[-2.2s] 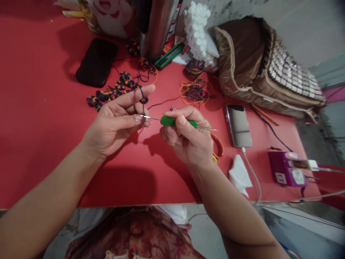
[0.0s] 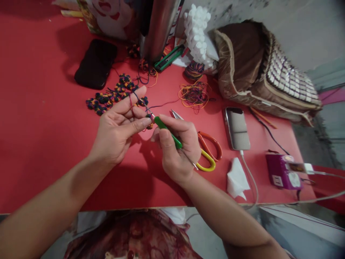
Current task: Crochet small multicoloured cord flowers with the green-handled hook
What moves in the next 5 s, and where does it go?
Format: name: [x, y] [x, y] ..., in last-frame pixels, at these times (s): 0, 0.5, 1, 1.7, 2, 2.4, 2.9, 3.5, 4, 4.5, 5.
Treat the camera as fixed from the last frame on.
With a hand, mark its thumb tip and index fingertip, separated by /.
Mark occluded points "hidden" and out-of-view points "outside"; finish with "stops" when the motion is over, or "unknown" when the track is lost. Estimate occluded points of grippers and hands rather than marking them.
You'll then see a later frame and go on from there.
green-handled crochet hook: [169, 133] [181, 128] [185, 128] [179, 125] [179, 127] [172, 131] [176, 129] [183, 132] [185, 130] stops
small multicoloured cord flower piece: [150, 121] [136, 121] [136, 127] [147, 126] [146, 127] [147, 118] [137, 122] [129, 122] [141, 124] [146, 122] [143, 124]
left hand: [156, 119]/[148, 97] [144, 119]/[145, 89] [142, 126]/[154, 105] [156, 125]/[154, 99] [156, 126]/[152, 97] [156, 117]/[149, 95] [144, 117]/[145, 91] [129, 119]/[152, 103] [149, 124]/[154, 100] [152, 120]/[152, 96] [154, 117]/[151, 96]
right hand: [159, 128]/[159, 117] [176, 119]/[171, 120] [184, 115]/[175, 123] [178, 112]/[170, 119] [177, 116]/[170, 123] [166, 124]/[163, 119] [172, 124]/[165, 119] [178, 125]/[171, 123] [180, 123]/[174, 124] [180, 120]/[174, 121] [180, 119]/[172, 121]

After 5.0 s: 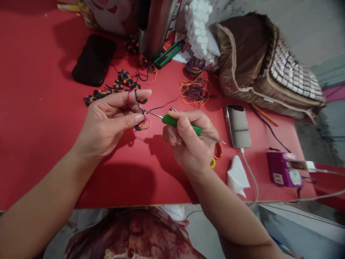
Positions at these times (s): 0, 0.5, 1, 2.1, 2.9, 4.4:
green-handled crochet hook: [182, 125] [186, 128] [185, 127] [174, 130] [187, 129] [175, 131]
small multicoloured cord flower piece: [140, 121] [131, 128] [136, 127] [143, 123] [131, 128] [153, 121]
left hand: [151, 114]/[148, 92] [139, 126]/[151, 102] [147, 124]/[150, 105] [153, 118]/[147, 87] [138, 122]/[154, 100] [146, 101]/[145, 110]
right hand: [178, 116]/[171, 118] [180, 119]/[172, 122] [181, 116]/[173, 123] [168, 128]/[160, 121] [183, 121]/[174, 127] [166, 126]/[158, 123]

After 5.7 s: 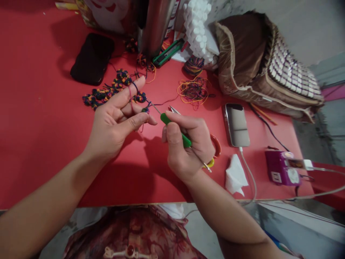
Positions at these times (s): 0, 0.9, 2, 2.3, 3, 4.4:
green-handled crochet hook: [176, 130] [176, 130] [180, 129] [182, 127] [180, 130] [188, 127]
small multicoloured cord flower piece: [145, 113] [139, 118] [122, 115] [129, 120] [119, 114] [159, 123]
left hand: [156, 113]/[149, 84] [148, 118]/[151, 91] [125, 114]/[145, 94] [135, 120]/[151, 91] [120, 111]/[140, 94] [150, 125]/[160, 99]
right hand: [167, 126]/[163, 114] [170, 127]/[163, 116] [174, 125]/[167, 120] [175, 122]/[167, 117] [174, 123]/[167, 121] [163, 118]/[162, 113]

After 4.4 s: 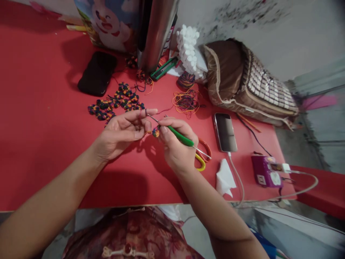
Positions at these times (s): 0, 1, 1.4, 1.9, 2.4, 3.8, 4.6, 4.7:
green-handled crochet hook: [180, 136] [170, 142] [169, 139] [166, 138] [174, 142] [170, 134] [178, 130] [179, 129]
small multicoloured cord flower piece: [156, 132] [147, 130] [147, 128] [150, 132] [144, 137] [148, 128] stops
left hand: [148, 134]/[157, 112] [152, 133]/[150, 103] [152, 128]/[149, 101] [156, 135]/[153, 104] [149, 139]/[160, 115] [153, 132]/[146, 110] stops
right hand: [159, 128]/[158, 124] [157, 132]/[147, 129] [161, 129]/[150, 123] [153, 131]/[151, 119] [158, 133]/[148, 136] [159, 121]/[151, 121] [181, 108]/[161, 128] [182, 107]/[160, 126]

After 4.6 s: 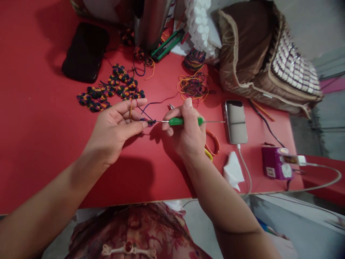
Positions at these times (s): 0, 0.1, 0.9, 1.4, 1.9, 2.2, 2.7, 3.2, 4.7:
green-handled crochet hook: [185, 122] [186, 121] [182, 122] [183, 122] [176, 135] [178, 132] [178, 131] [181, 123] [186, 129]
left hand: [154, 124]/[146, 102] [153, 124]/[146, 101] [158, 132]/[150, 107] [160, 131]/[151, 99] [160, 133]/[153, 95] [159, 124]/[151, 95] [156, 126]/[146, 95] [151, 126]/[144, 95] [150, 121]/[138, 92]
right hand: [190, 94]/[164, 119] [191, 93]/[163, 117] [195, 99]/[158, 119] [187, 103]/[158, 116] [154, 125]/[143, 120] [155, 119]/[150, 121] [157, 118]/[151, 118] [190, 99]/[158, 118] [185, 109]/[157, 128]

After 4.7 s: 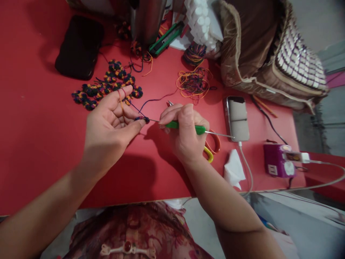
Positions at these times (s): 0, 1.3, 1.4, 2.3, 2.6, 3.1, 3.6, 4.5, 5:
green-handled crochet hook: [185, 127] [176, 139] [172, 141] [172, 138] [165, 153] [168, 152] [180, 147] [194, 127] [188, 124]
small multicoloured cord flower piece: [143, 119] [141, 120] [143, 121] [143, 119] [144, 119] [145, 119] [144, 120] [144, 128] [153, 122]
left hand: [148, 119]/[135, 89] [146, 119]/[138, 87] [148, 122]/[140, 90] [150, 123]/[137, 96] [150, 122]/[136, 93] [145, 122]/[147, 74] [151, 120]/[151, 89] [150, 127]/[155, 85] [157, 124]/[151, 87]
right hand: [183, 106]/[155, 126] [162, 121]/[144, 133] [156, 122]/[142, 133] [155, 134]/[144, 129] [142, 144]/[139, 127] [143, 141]/[142, 128] [155, 127]/[146, 133] [187, 103]/[165, 130] [198, 104]/[164, 125]

